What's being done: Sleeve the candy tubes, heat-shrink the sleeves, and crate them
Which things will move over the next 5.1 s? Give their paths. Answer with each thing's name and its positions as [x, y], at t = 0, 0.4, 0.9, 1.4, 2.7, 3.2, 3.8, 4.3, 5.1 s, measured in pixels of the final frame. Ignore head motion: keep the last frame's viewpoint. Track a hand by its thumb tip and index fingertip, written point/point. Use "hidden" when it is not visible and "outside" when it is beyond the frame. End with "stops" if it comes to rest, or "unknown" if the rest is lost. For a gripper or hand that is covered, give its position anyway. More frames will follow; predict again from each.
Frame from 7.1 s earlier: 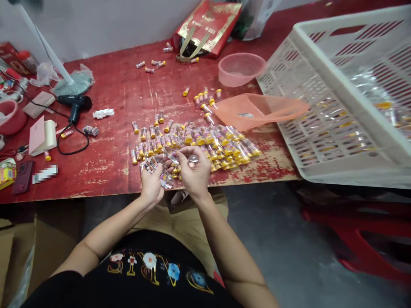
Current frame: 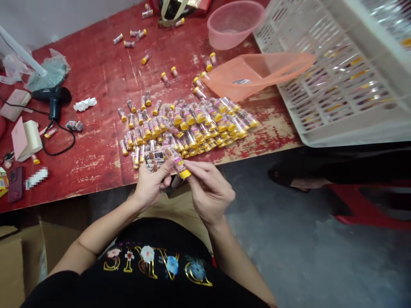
stack of printed shrink sleeves: [155, 159] [151, 160] [143, 154] [117, 155] [142, 165] [149, 175] [153, 175] [152, 164] [149, 170]
yellow-capped candy tube: [179, 163] [173, 161] [163, 152] [152, 88] [153, 101] stops
yellow-capped candy tube: hidden hidden hidden hidden [175, 162] [180, 167] [192, 169] [174, 168] [167, 166]
left hand: [178, 159]/[170, 165] [173, 158]/[165, 168] [162, 148]/[158, 157] [120, 146]/[122, 141] [158, 157]/[153, 156] [163, 161]/[159, 162] [161, 154]/[160, 156] [173, 162]/[166, 164] [171, 171]/[165, 154]
right hand: [187, 174]/[187, 163] [181, 169]/[180, 163] [174, 159]/[171, 155] [156, 94]/[156, 96] [156, 164]/[163, 157] [163, 169]/[166, 167] [195, 169]/[196, 154] [184, 183]/[187, 168] [176, 175]/[176, 172]

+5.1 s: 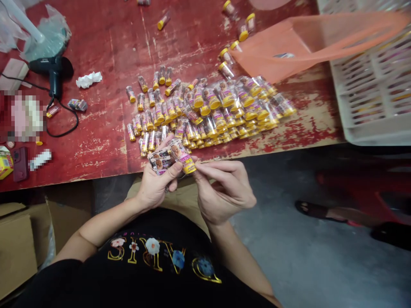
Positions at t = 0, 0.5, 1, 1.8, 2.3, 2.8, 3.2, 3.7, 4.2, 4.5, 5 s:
stack of printed shrink sleeves: [161, 159] [139, 150] [119, 155] [136, 146] [130, 129] [146, 146] [151, 152] [146, 146] [146, 148] stops
yellow-capped candy tube: [183, 157] [155, 118] [145, 94] hidden hidden hidden hidden hidden hidden hidden hidden
yellow-capped candy tube: hidden hidden hidden hidden hidden [195, 139] [190, 162] [204, 161] [205, 164] [208, 163] [200, 160]
left hand: [190, 163]/[181, 142] [145, 134]/[147, 129] [118, 142]/[121, 134] [150, 136]/[146, 139] [141, 112]/[140, 121] [155, 119]/[155, 128] [169, 127]/[170, 135] [166, 130]/[163, 130] [168, 138]/[163, 138] [173, 138]/[166, 137] [173, 136]/[164, 138]
right hand: [193, 167]/[196, 164] [164, 120]/[161, 120] [146, 97]/[145, 96] [169, 126]/[174, 133] unknown

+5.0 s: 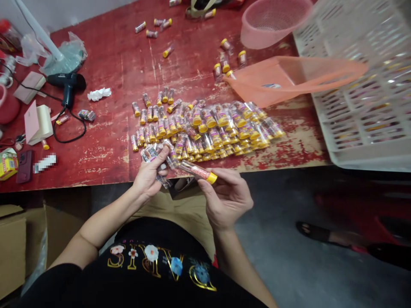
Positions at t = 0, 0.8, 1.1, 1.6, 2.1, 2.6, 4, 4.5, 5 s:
stack of printed shrink sleeves: [153, 157] [155, 157] [160, 159] [167, 166] [161, 160] [145, 137] [124, 144] [129, 143] [175, 152]
yellow-capped candy tube: [199, 172] [202, 178] [195, 175] [190, 167] [183, 159] [172, 102] hidden hidden hidden
yellow-capped candy tube: hidden hidden hidden hidden hidden hidden hidden [205, 43] [228, 176]
left hand: [175, 149]/[167, 150] [178, 150]/[168, 153] [187, 158]/[174, 157] [196, 172]/[180, 146] [189, 163]/[178, 146] [154, 123]/[153, 120] [126, 131]/[128, 135] [140, 131]/[138, 137] [195, 146]/[186, 145]
right hand: [199, 181]/[213, 173] [199, 187]/[217, 180] [194, 189]/[210, 182] [198, 179]/[202, 172] [193, 170]/[194, 164] [177, 105]/[176, 107] unknown

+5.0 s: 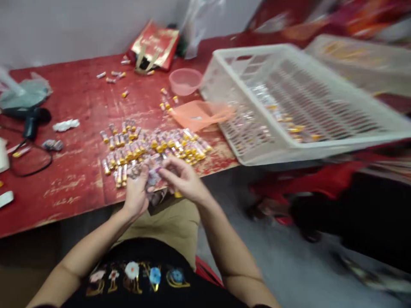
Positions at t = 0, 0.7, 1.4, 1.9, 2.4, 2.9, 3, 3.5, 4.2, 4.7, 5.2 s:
stack of printed shrink sleeves: [139, 174] [140, 177] [136, 181] [139, 184] [137, 185] [138, 185] [137, 185] [141, 186] [135, 175] [108, 170] [105, 158]
yellow-capped candy tube: [176, 185] [169, 178] [170, 210] [178, 200] [182, 197] [172, 195] [165, 192] [158, 187] [155, 171] [141, 131] [141, 131]
left hand: [150, 167]/[147, 167] [152, 170]/[146, 174] [149, 168]/[140, 177] [155, 172]/[145, 182] [150, 171]/[144, 181] [150, 172]/[148, 184] [149, 173]/[147, 185] [157, 180]/[152, 184] [145, 164]/[143, 165] [115, 155]/[117, 159] [111, 146]/[113, 156]
right hand: [154, 174]/[160, 175] [154, 174]/[159, 177] [166, 214]/[163, 198] [169, 203]/[174, 192] [175, 200]/[183, 189] [170, 202]/[173, 187] [171, 203]/[169, 185] [164, 193]/[164, 184] [160, 170]/[158, 164] [143, 130]/[145, 130] [160, 112]/[166, 109]

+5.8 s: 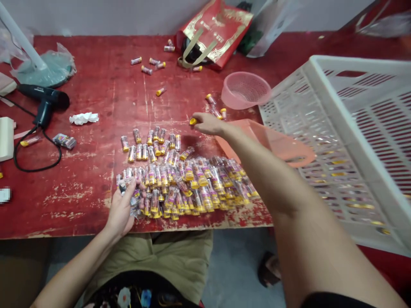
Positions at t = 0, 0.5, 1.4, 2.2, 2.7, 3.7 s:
stack of printed shrink sleeves: [128, 190] [149, 219] [185, 263] [186, 262] [178, 254] [126, 180]
yellow-capped candy tube: [195, 121] [193, 192] [244, 249] [195, 227] [191, 221] [193, 134]
left hand: [143, 179]/[140, 184] [165, 199]/[161, 197] [228, 276]/[188, 237] [231, 294]/[198, 223] [225, 285]/[188, 212] [140, 169]/[137, 167]
right hand: [194, 128]/[192, 126] [172, 217]/[180, 211] outside [225, 285]/[237, 289] [217, 271]/[226, 276] [198, 120]/[202, 124]

